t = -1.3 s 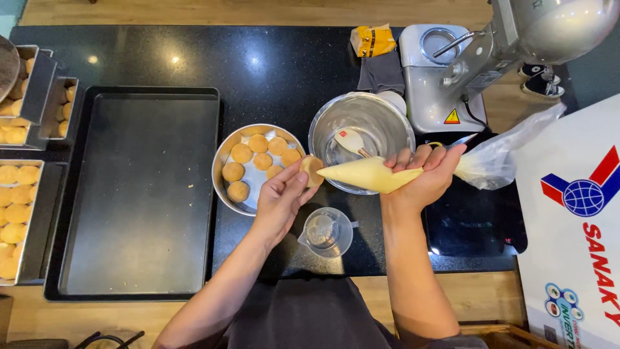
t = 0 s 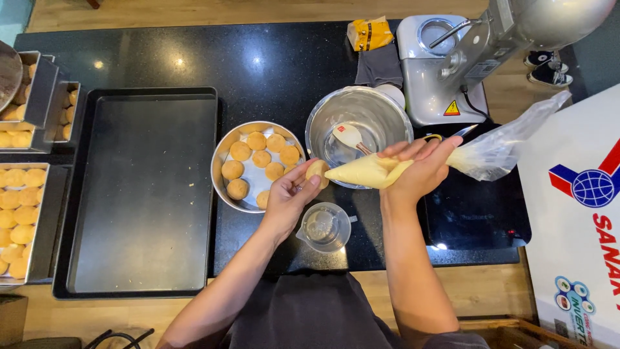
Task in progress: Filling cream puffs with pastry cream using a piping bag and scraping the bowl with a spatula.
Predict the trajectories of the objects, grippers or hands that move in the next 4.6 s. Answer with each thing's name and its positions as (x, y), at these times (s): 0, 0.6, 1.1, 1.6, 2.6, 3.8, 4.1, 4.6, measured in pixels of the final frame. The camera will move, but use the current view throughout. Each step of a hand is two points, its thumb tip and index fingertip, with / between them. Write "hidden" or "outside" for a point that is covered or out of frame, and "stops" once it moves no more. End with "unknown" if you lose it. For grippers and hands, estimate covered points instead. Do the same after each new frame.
piping bag of pastry cream: (412, 167) (413, 165) (411, 166) (409, 180) (448, 203) (312, 223) (305, 225) (315, 221)
round golden cream puff: (317, 174) (317, 175) (315, 174) (323, 171) (275, 172) (254, 179) stops
left hand: (315, 179)/(318, 160) (316, 179)/(318, 161) (314, 179)/(315, 161) (326, 179)/(326, 164) (298, 185)/(289, 167) (278, 228)/(273, 213) (321, 241)/(312, 220) (327, 227)/(311, 231)
right hand: (462, 141)/(424, 162) (451, 137)/(416, 162) (443, 136)/(412, 165) (454, 164)/(427, 173) (498, 195)/(462, 203) (312, 230)/(308, 215) (315, 243)/(309, 224) (328, 240)/(337, 214)

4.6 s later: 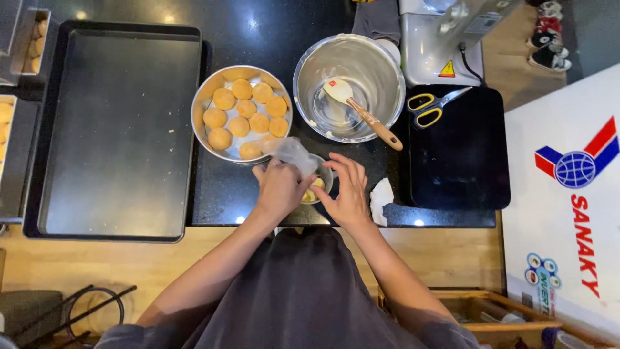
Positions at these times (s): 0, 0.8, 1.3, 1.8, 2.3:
piping bag of pastry cream: (302, 173) (311, 191) (315, 193) (305, 192) (305, 192)
left hand: (314, 179)/(297, 182) (293, 204)/(310, 181) (309, 205)/(307, 197) (212, 177)/(217, 172) (159, 216)/(159, 220)
right hand: (314, 189)/(326, 164) (314, 201)/(310, 200) (345, 216)/(345, 212) (371, 188)/(368, 182) (392, 134)/(388, 130)

